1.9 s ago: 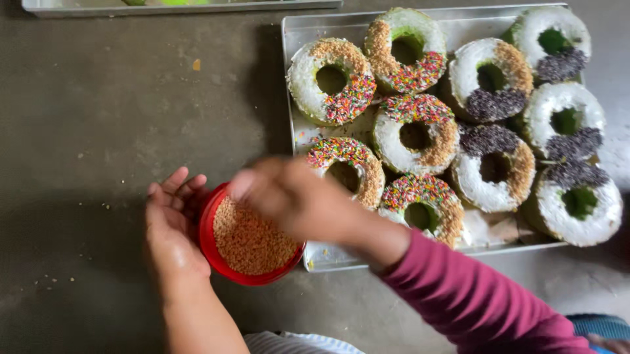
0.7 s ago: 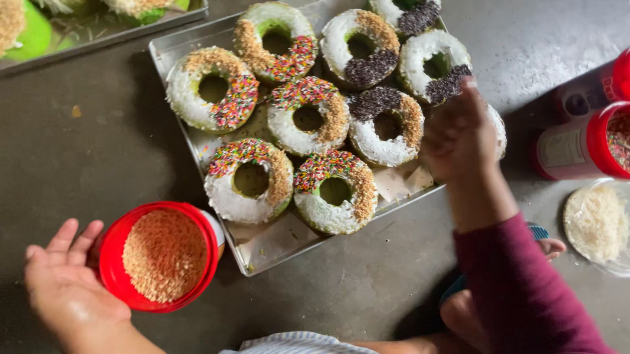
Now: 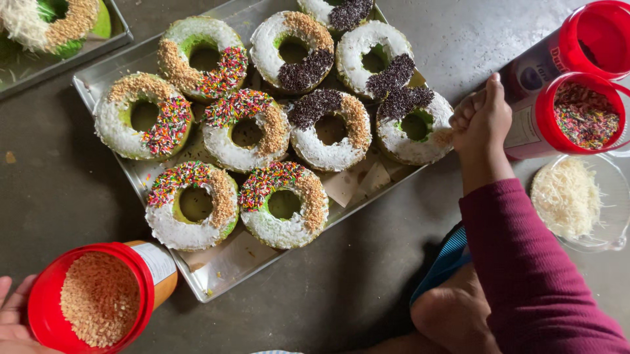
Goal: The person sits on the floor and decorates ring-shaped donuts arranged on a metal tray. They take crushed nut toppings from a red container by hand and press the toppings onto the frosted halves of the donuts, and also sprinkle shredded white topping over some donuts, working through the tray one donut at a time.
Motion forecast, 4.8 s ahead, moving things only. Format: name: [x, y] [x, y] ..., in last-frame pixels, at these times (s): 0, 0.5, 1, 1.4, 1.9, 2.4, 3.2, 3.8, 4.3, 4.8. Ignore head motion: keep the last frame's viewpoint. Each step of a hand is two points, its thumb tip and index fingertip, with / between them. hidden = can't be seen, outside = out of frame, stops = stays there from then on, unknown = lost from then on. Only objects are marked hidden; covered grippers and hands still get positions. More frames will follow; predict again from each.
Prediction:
handful of crushed nuts: [461, 128] [446, 114] stops
handful of crushed nuts: hidden hidden hidden hidden [117, 280] [119, 279] [428, 12] [429, 22] [396, 15] [398, 32]
left hand: outside/[42, 258] outside/[24, 276] [1, 294]/[28, 273] outside/[38, 257] [18, 279]/[64, 245] [8, 285]/[57, 248] [16, 307]/[59, 278] outside/[46, 293] outside/[44, 295] [3, 314]/[46, 288]
right hand: [498, 76]/[485, 108] [484, 39]/[474, 71] [499, 64]/[487, 97] [528, 70]/[503, 101] [103, 305]/[93, 284] [59, 286]/[104, 295] outside outside outside outside

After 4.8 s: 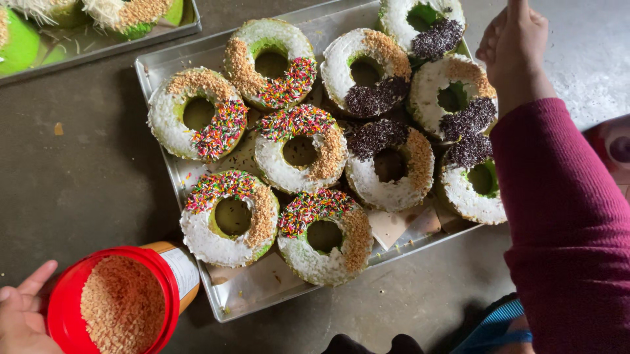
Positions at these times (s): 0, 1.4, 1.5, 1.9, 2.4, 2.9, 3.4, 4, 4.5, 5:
handful of crushed nuts: hidden [147, 277] [149, 271] [359, 59] [439, 27] [421, 22] [414, 31] [402, 27] [389, 24] [389, 24]
left hand: [6, 291]/[52, 267] [49, 255]/[95, 224] [29, 265]/[67, 231] [287, 241]/[299, 223] [383, 220]/[385, 203] [376, 228]/[375, 202] [374, 234]/[371, 200] [376, 244]/[370, 192] outside outside/[98, 248]
right hand: outside/[510, 25] [81, 271]/[118, 298] [77, 260]/[117, 293] outside/[380, 35] outside/[456, 10] outside outside outside [64, 319]/[79, 308] [231, 269]/[200, 257]

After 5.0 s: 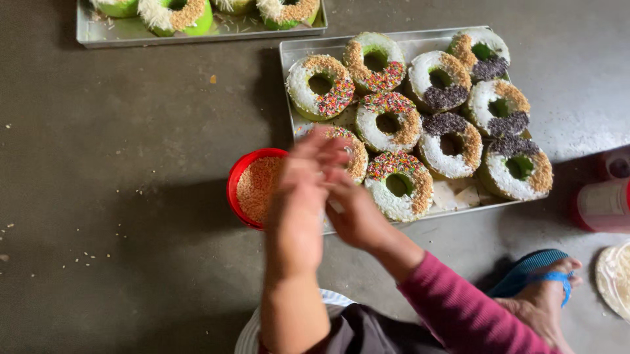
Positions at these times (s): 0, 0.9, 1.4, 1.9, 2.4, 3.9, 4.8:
left hand: [303, 174]/[325, 124] [178, 159]/[191, 135] [172, 162]/[188, 140] [169, 161]/[187, 139] [165, 165]/[182, 142] [158, 168]/[177, 150] [156, 165]/[175, 150]
right hand: [325, 202]/[309, 186] [366, 176]/[358, 148] [361, 185]/[357, 150] [356, 211]/[355, 170] [349, 213]/[351, 174] [421, 210]/[429, 182] [427, 210]/[420, 177]

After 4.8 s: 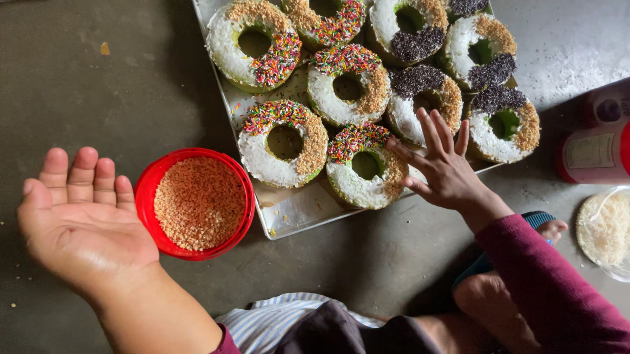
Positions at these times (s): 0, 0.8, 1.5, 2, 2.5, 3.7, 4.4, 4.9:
right hand: [402, 182]/[393, 142] [384, 228]/[388, 179] [391, 208]/[406, 166] [394, 185]/[400, 144] [407, 188]/[409, 156] [425, 121]/[448, 87] [447, 138]/[442, 96] [444, 166]/[442, 122]

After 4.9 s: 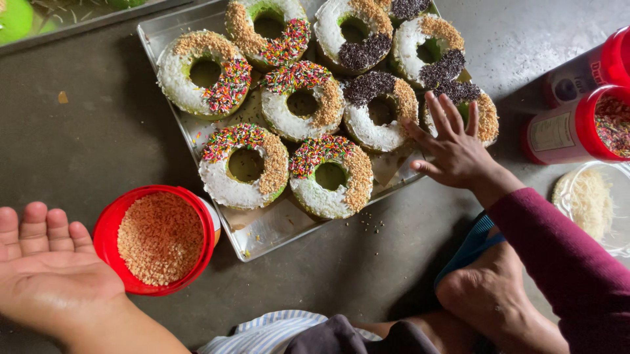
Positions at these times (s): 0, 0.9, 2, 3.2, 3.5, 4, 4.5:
right hand: [412, 165]/[406, 121] [410, 136]/[420, 97] [338, 110]/[322, 81] [339, 152]/[333, 105] [319, 165]/[324, 112] [326, 151]/[327, 106] [336, 119]/[336, 81]

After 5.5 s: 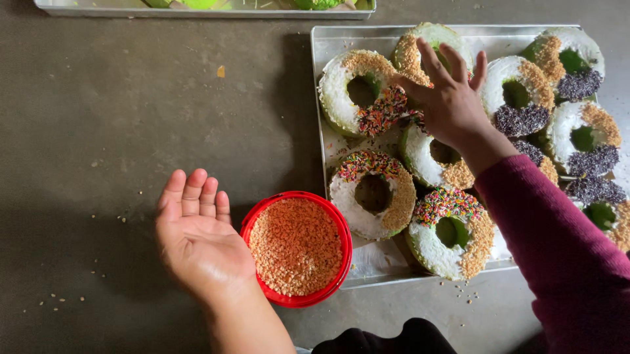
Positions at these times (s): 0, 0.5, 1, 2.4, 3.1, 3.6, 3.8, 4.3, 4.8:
left hand: [162, 206]/[176, 175] [144, 215]/[160, 185] [146, 213]/[164, 183] stops
right hand: [425, 105]/[396, 83] [414, 92]/[389, 66] [381, 92]/[378, 62] [346, 82]/[354, 47] [358, 97]/[373, 63] [332, 82]/[351, 45] [327, 95]/[341, 53] [415, 96]/[435, 65] [393, 95]/[418, 61]

